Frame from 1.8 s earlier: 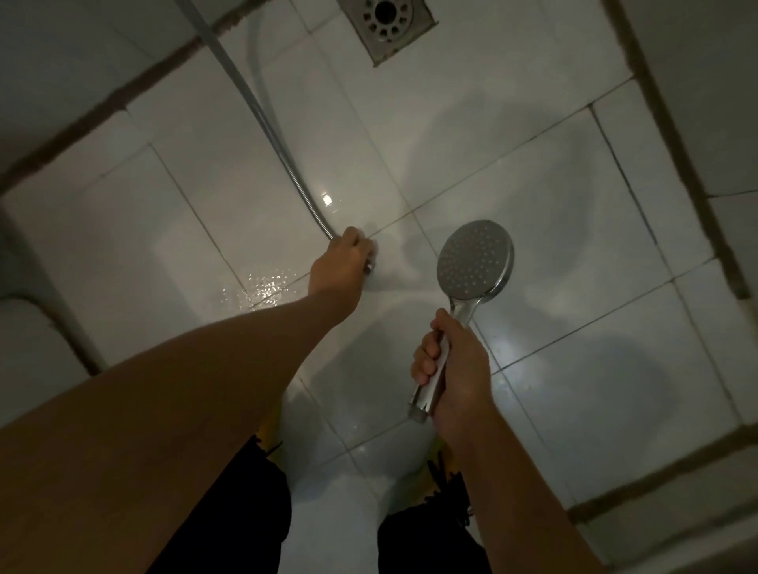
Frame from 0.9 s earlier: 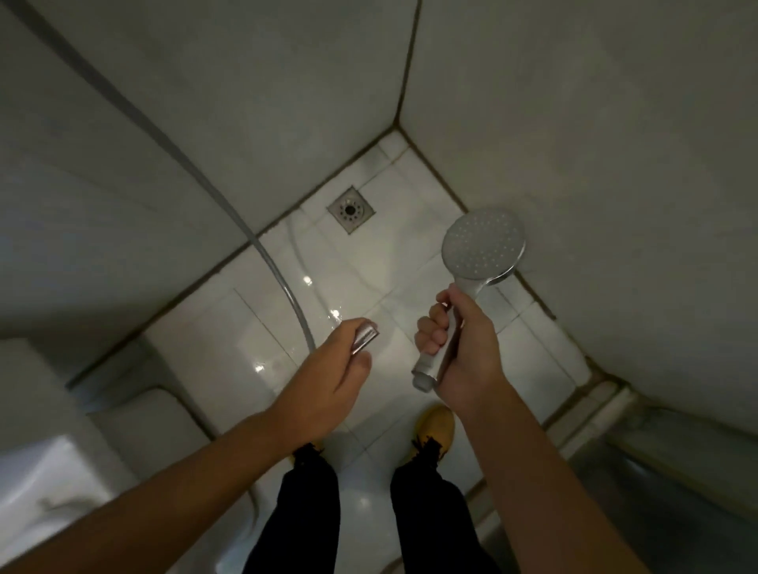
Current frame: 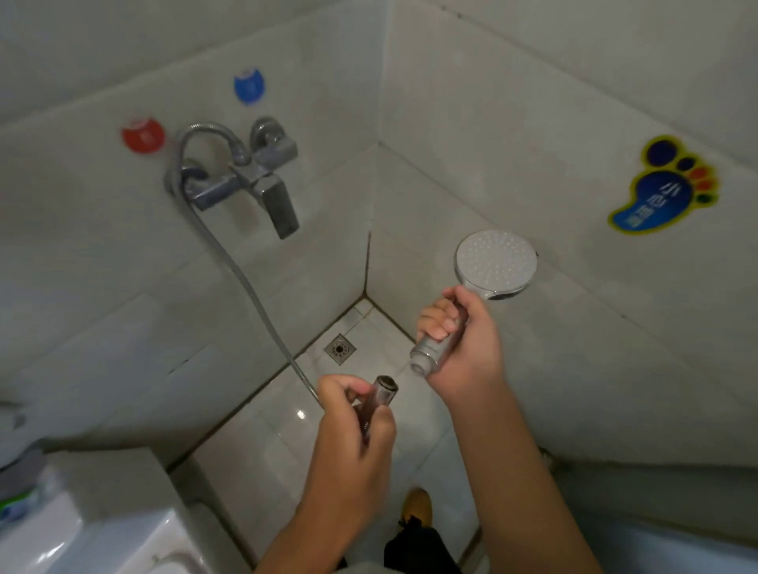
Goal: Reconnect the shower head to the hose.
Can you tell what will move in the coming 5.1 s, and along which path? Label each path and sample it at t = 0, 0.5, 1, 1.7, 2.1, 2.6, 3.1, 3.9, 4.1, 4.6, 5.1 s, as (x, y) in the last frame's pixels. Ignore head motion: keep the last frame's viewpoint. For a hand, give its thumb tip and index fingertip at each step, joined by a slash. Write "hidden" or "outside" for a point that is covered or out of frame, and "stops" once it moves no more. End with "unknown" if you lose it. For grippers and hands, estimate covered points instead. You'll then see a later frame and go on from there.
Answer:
chrome handheld shower head: (480, 288) (517, 280) (518, 286) (516, 302) (512, 304) (513, 305) (509, 308) (511, 312) (512, 314) (514, 318) (515, 321)
flexible metal shower hose: (240, 276) (242, 325) (247, 327) (241, 336) (245, 336) (242, 338) (244, 343) (240, 352) (243, 354) (247, 360) (246, 365)
left hand: (385, 402)/(382, 399) (405, 411)/(408, 414) (410, 415)/(412, 414) (428, 416)/(423, 422) (413, 406)/(424, 416) (426, 418)/(416, 421) (428, 425)/(408, 411) (416, 419)/(414, 422) (432, 439)/(404, 407) (432, 443)/(405, 416) (431, 443)/(407, 418)
right hand: (447, 286)/(449, 295) (471, 285)/(468, 294) (471, 290)/(466, 300) (470, 303)/(465, 312) (467, 301)/(465, 314) (469, 304)/(463, 314) (463, 305)/(459, 317) (466, 309)/(462, 321) (468, 311)/(464, 323) (468, 315)/(464, 327) (470, 318)/(466, 329)

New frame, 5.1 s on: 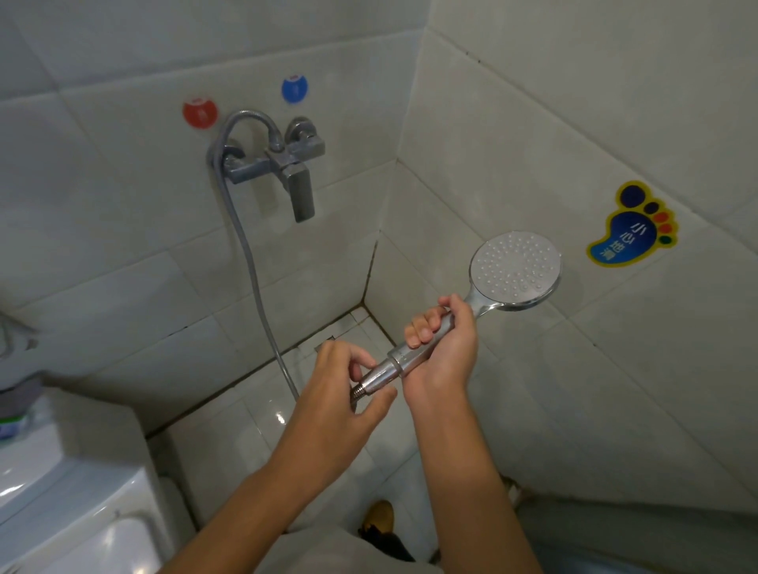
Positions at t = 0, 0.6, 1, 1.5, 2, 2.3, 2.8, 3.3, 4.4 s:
chrome handheld shower head: (481, 302) (480, 299) (478, 296) (477, 294) (479, 296) (479, 298) (477, 299) (477, 300) (473, 285)
flexible metal shower hose: (257, 293) (261, 291) (259, 289) (260, 288) (261, 291) (260, 293) (262, 295) (259, 295) (286, 294)
left hand: (395, 387)/(379, 363) (399, 382)/(380, 359) (392, 374)/(380, 360) (393, 372)/(381, 359) (390, 367)/(383, 361) (387, 358)/(392, 365) (386, 365)/(392, 371) (380, 362)/(388, 378) (415, 367)/(422, 393)

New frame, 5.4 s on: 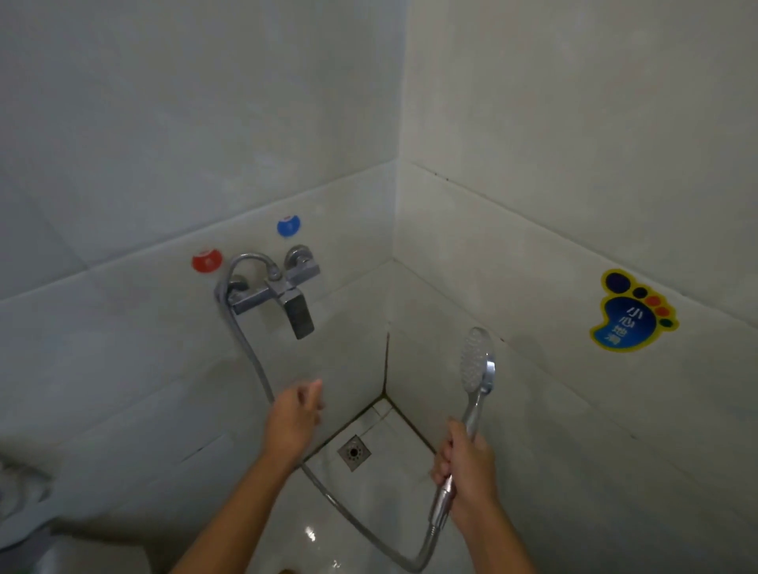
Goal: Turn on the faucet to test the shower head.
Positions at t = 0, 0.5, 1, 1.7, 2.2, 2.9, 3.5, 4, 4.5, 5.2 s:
chrome handheld shower head: (477, 398) (480, 373) (478, 358) (473, 364) (466, 364) (454, 367) (458, 367) (462, 367) (457, 360) (406, 322)
flexible metal shower hose: (310, 476) (282, 413) (280, 412) (289, 416) (283, 427) (290, 418) (277, 430) (288, 414) (287, 428) (302, 389)
left hand: (317, 383)/(322, 406) (308, 328)/(299, 346) (308, 331)/(305, 352) (308, 338)/(300, 353) (308, 337)/(301, 354) (309, 337)/(301, 353) (309, 338)/(303, 354) (299, 337)/(288, 348) (311, 390)/(314, 399) (359, 386)/(364, 389)
right hand: (443, 424)/(452, 441) (450, 391)/(455, 402) (450, 376)/(452, 382) (447, 380)/(447, 388) (445, 384)/(443, 391) (435, 379)/(433, 389) (439, 380)/(434, 393) (442, 377)/(437, 388) (439, 374)/(447, 382) (413, 349)/(416, 361)

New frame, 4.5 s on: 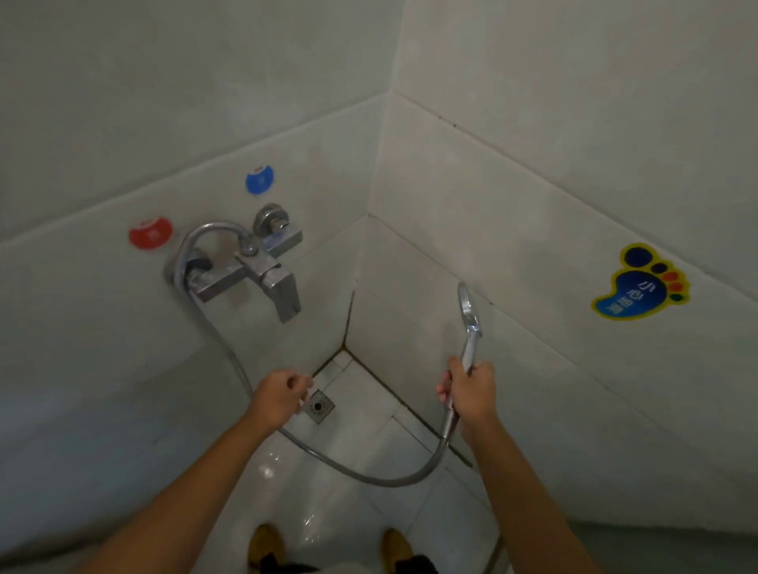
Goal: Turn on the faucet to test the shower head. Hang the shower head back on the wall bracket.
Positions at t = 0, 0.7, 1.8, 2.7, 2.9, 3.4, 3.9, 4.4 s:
chrome handheld shower head: (471, 341) (422, 306) outside hidden hidden hidden hidden hidden
flexible metal shower hose: (287, 434) (313, 398) (368, 209) hidden hidden hidden hidden hidden
left hand: (301, 382)/(308, 393) (379, 386)/(385, 389) outside unknown
right hand: (452, 357)/(461, 364) (433, 337)/(433, 347) outside unknown

